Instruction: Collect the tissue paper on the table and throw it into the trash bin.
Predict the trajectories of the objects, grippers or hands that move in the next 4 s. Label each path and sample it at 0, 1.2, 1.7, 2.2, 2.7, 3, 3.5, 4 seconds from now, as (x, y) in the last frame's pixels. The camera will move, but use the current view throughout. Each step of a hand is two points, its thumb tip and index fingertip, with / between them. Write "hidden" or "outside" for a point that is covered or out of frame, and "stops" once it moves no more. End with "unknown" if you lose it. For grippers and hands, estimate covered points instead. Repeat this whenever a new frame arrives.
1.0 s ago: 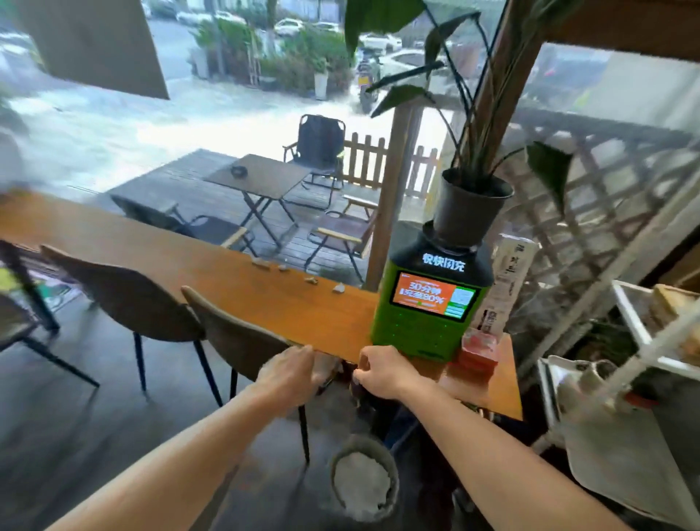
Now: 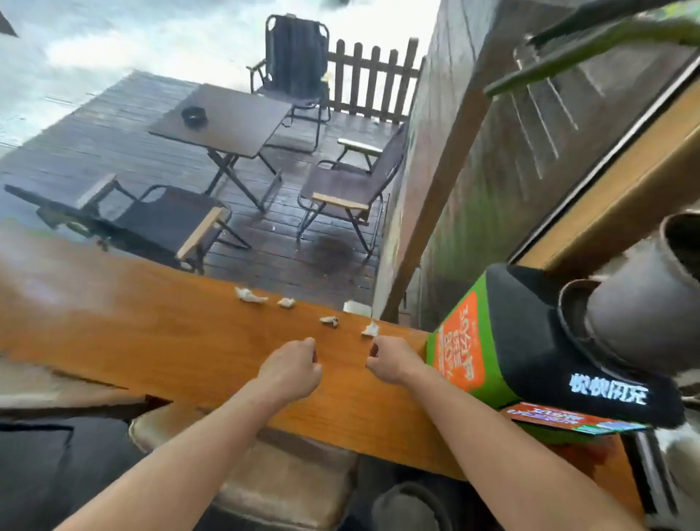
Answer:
long crumpled white tissue: (250, 296) (250, 296) (250, 296) (261, 306) hidden hidden hidden hidden
left hand: (316, 359)/(313, 359) (336, 320)/(338, 318) (276, 321)/(289, 315) (259, 298)/(256, 293) (261, 328)/(271, 324) (329, 365)/(320, 366) outside/(438, 530) outside
right hand: (367, 359)/(370, 360) (366, 331)/(363, 329) (320, 318)/(308, 319) (282, 301)/(288, 298) (307, 331)/(299, 339) (340, 386)/(341, 396) outside outside

